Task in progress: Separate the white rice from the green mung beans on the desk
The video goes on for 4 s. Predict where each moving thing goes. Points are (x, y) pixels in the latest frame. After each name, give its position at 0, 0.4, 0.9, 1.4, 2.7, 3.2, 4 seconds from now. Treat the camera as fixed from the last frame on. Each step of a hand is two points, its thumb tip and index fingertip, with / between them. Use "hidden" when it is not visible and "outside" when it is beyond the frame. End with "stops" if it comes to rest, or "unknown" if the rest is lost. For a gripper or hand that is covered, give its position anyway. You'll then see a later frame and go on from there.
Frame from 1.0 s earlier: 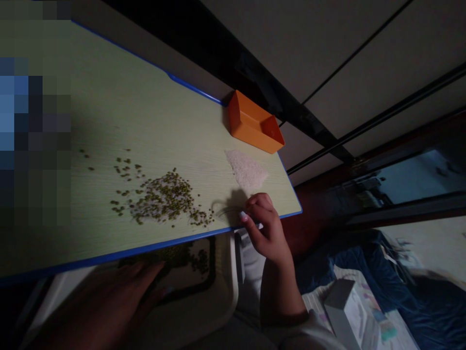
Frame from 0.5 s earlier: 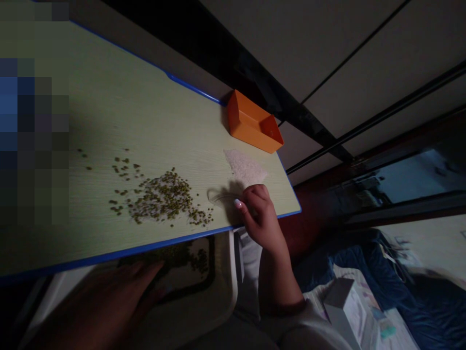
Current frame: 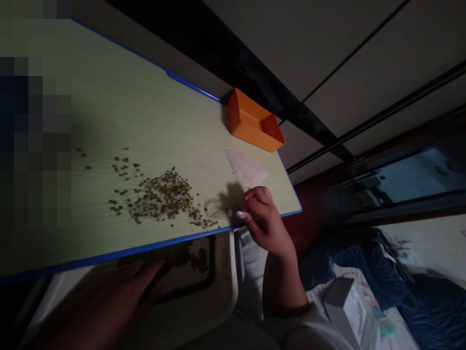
small clear plastic spoon: (225, 211) (232, 222) (229, 217) (230, 225) (228, 219) (226, 221) (226, 228)
right hand: (239, 212)/(242, 219) (245, 218)/(249, 226) (243, 214)/(247, 223) (244, 220)/(250, 228) (243, 218)/(247, 226) (239, 218)/(245, 227) (239, 224)/(245, 232)

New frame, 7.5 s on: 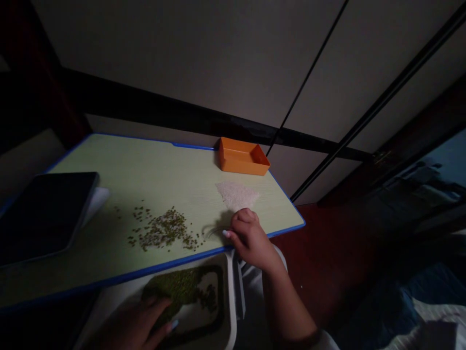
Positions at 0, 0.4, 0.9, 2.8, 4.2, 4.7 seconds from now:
small clear plastic spoon: (216, 231) (208, 234) (207, 238) (164, 208) (213, 233) (218, 228)
right hand: (226, 232)/(230, 240) (219, 234)/(223, 241) (216, 237)/(222, 243) (174, 206)/(176, 217) (222, 233)/(226, 244) (227, 227)/(230, 239)

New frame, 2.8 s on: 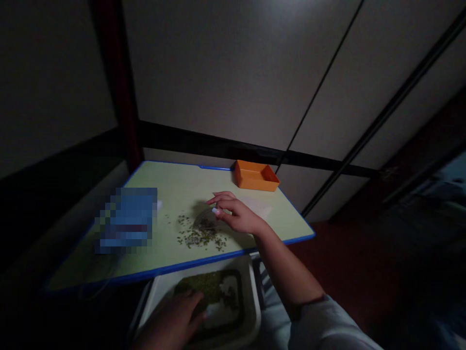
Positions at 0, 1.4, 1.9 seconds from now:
small clear plastic spoon: (205, 214) (237, 238) (240, 234)
right hand: (211, 213)/(213, 221) (244, 237)/(248, 247) (248, 234)/(251, 244)

